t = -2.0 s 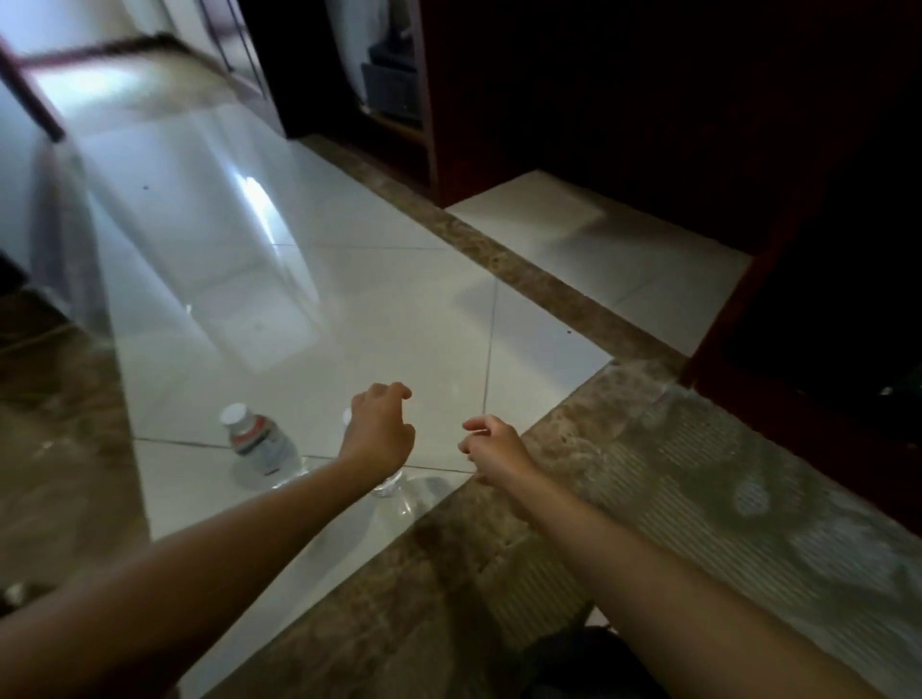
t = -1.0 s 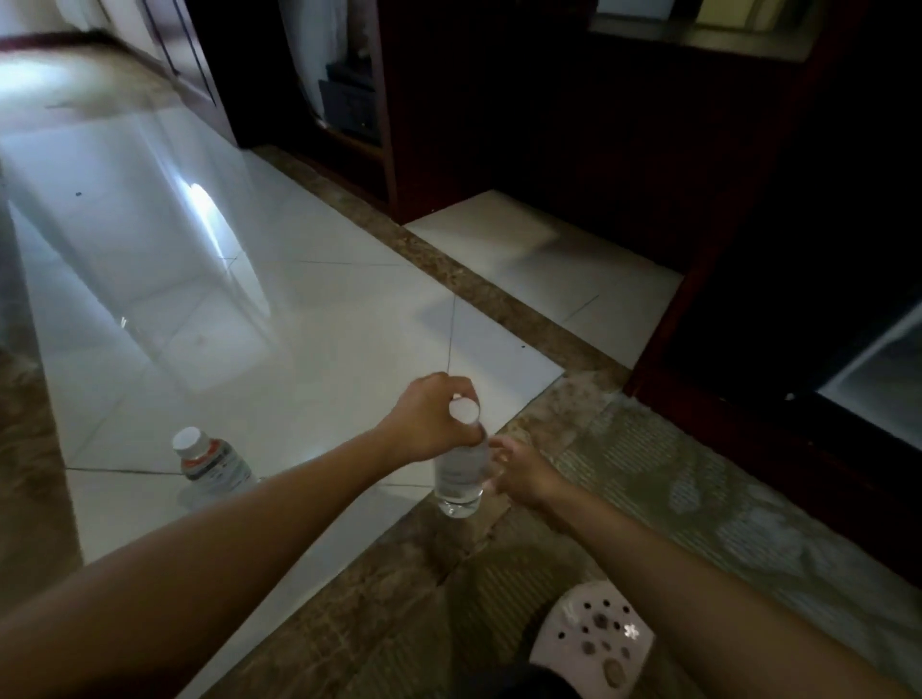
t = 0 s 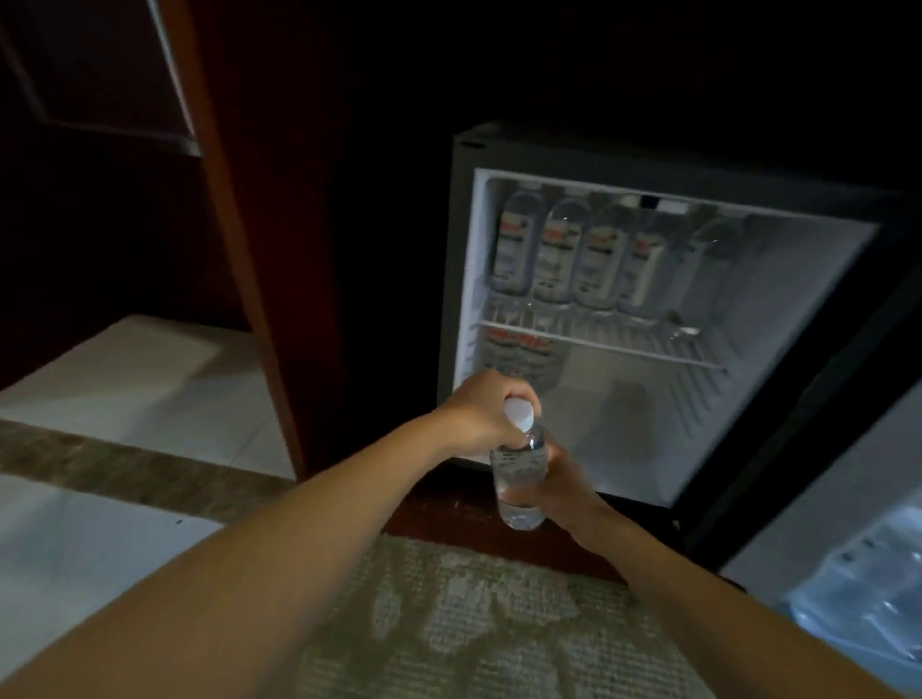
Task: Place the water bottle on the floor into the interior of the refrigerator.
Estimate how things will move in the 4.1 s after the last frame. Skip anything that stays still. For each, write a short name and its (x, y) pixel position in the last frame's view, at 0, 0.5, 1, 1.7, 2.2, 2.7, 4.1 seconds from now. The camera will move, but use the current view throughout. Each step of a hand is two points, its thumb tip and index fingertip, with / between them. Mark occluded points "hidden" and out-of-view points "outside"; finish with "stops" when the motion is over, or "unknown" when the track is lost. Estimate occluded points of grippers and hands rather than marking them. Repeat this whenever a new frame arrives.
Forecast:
clear water bottle with white cap: (520, 466) (571, 402) (571, 380) (569, 371) (566, 357) stops
left hand: (527, 440)/(542, 415) (493, 406)/(511, 394) (512, 386)/(519, 361) (511, 387)/(520, 354) (475, 426)/(480, 427) (28, 656)/(78, 628) outside
right hand: (496, 490)/(502, 437) (546, 424)/(565, 396) (537, 397)/(562, 379) (547, 377)/(572, 364) (528, 402)/(527, 396) (136, 554)/(119, 573) outside

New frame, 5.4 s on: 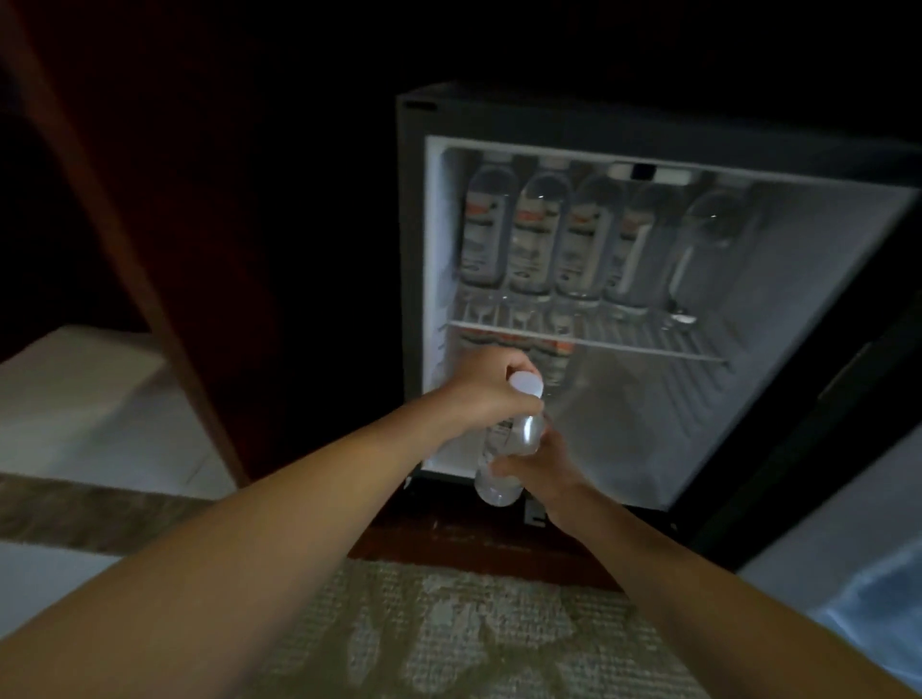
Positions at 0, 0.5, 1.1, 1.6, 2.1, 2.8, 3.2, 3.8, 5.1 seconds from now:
clear water bottle with white cap: (510, 440) (590, 410) (587, 371) stops
left hand: (544, 405)/(542, 386) (591, 386)/(606, 375) (528, 381)/(531, 358) (538, 386)/(536, 374) (649, 450)/(641, 427) unknown
right hand: (486, 463)/(497, 423) (557, 424)/(572, 401) (562, 382)/(577, 367) (572, 382)/(574, 374) (685, 484)/(684, 469) unknown

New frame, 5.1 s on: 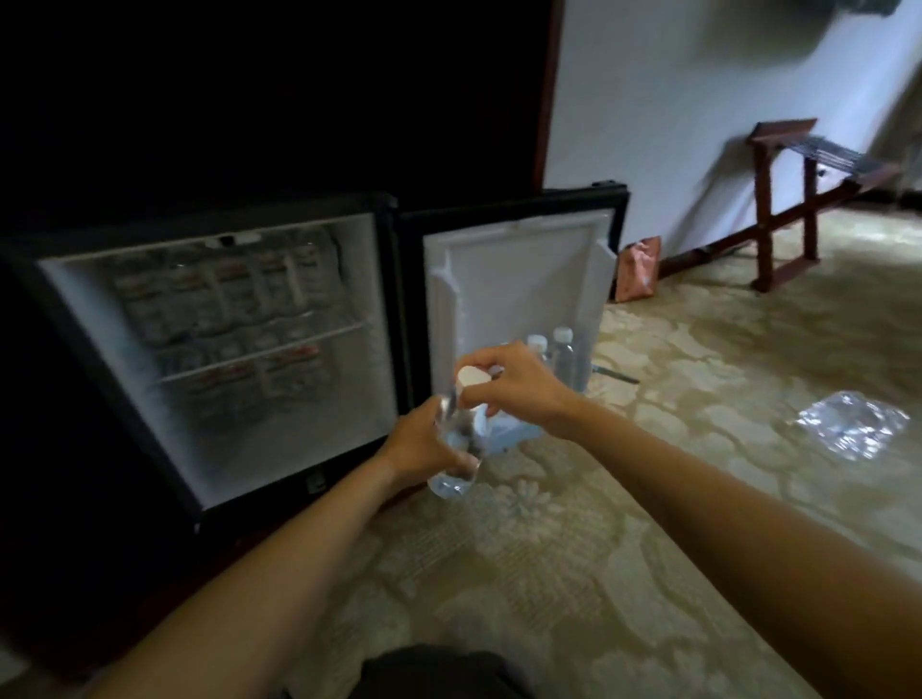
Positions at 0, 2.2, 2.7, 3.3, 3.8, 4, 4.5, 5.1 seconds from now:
clear water bottle with white cap: (460, 435) (339, 362) (332, 355) stops
left hand: (487, 469)/(468, 411) (281, 401)/(279, 380) (351, 393)/(363, 390) (748, 526)/(780, 536) outside outside outside outside
right hand: (460, 400)/(450, 386) (335, 383)/(355, 369) (405, 374)/(397, 370) (831, 575)/(806, 551) outside outside outside outside

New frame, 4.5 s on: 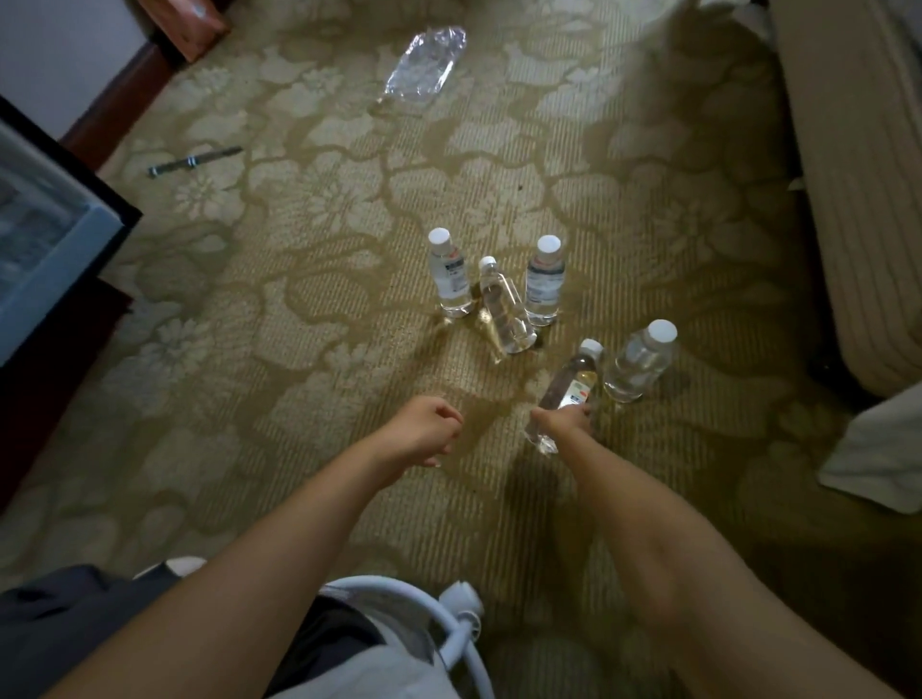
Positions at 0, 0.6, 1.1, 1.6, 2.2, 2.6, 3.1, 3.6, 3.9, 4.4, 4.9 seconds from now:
clear water bottle with white cap: (568, 395) (459, 389) (141, 357) outside outside outside outside stops
left hand: (454, 419)/(469, 420) (376, 387)/(389, 386) (27, 319)/(39, 328) outside outside outside outside outside outside outside (310, 292)/(323, 282)
right hand: (529, 409)/(587, 411) (445, 387)/(435, 396) (135, 423)/(111, 405) outside outside outside outside outside outside outside (415, 286)/(413, 281)

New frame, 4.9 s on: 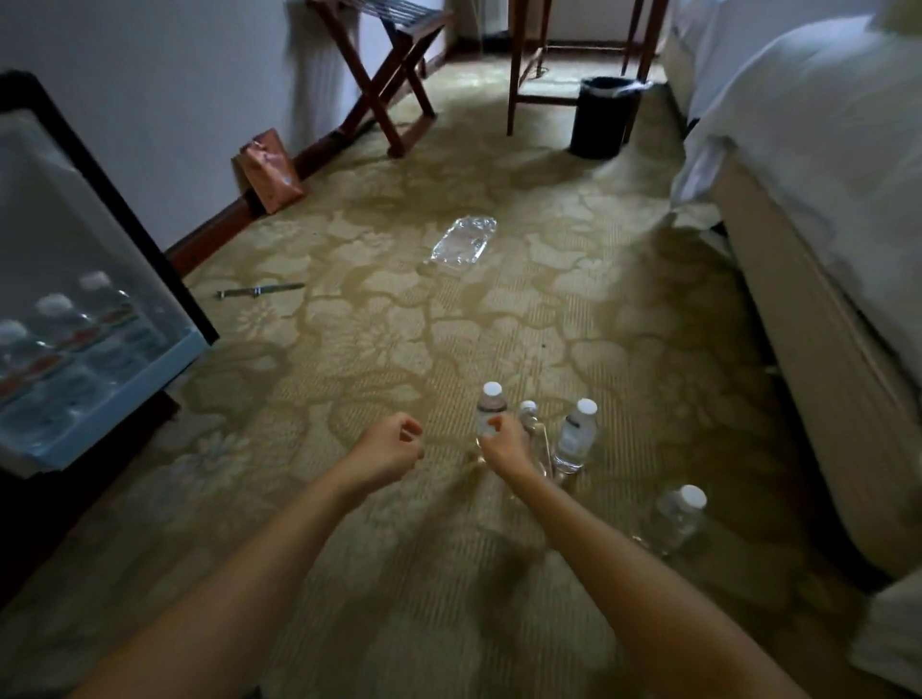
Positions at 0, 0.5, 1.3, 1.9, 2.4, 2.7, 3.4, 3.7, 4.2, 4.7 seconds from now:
clear water bottle with white cap: (490, 418) (488, 425) (409, 477) outside outside outside outside outside outside outside
left hand: (420, 442)/(427, 432) (395, 456)/(395, 447) (368, 491)/(357, 468) outside outside outside outside outside outside outside
right hand: (486, 437)/(481, 431) (489, 407)/(480, 385) (393, 451)/(396, 449) outside outside outside outside outside outside outside

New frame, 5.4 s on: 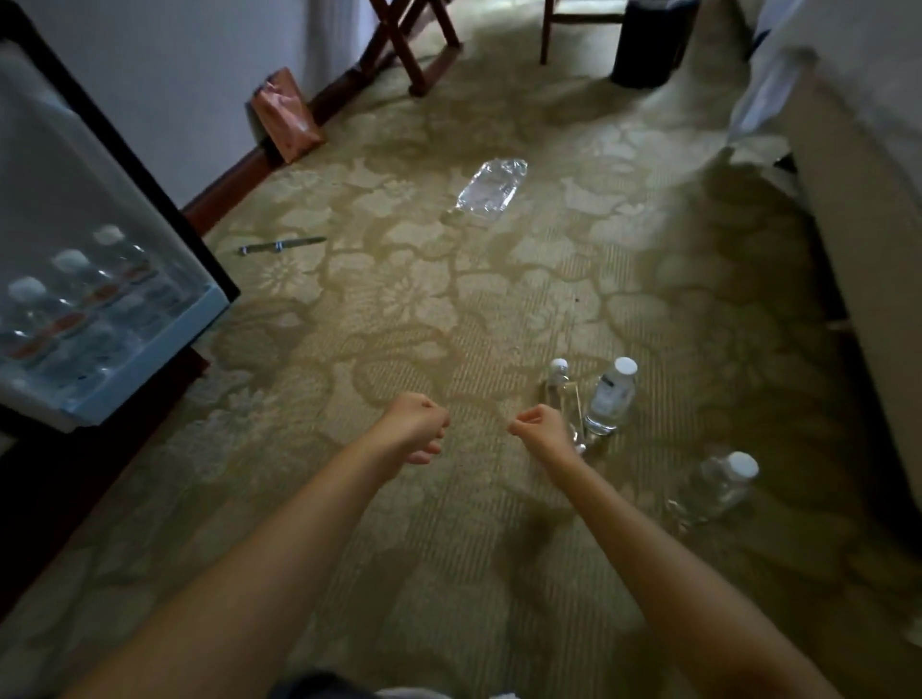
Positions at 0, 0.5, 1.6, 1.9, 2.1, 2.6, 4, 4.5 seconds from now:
clear water bottle with white cap: (565, 405) (566, 406) (391, 390) (162, 398) outside outside outside outside
left hand: (440, 418)/(451, 424) (494, 442)/(494, 443) (368, 407)/(355, 423) (183, 357)/(180, 360) (17, 370)/(6, 376) outside outside outside
right hand: (506, 426)/(512, 425) (554, 446)/(577, 433) (403, 431)/(389, 429) (220, 472)/(187, 450) (34, 497)/(22, 486) outside outside outside

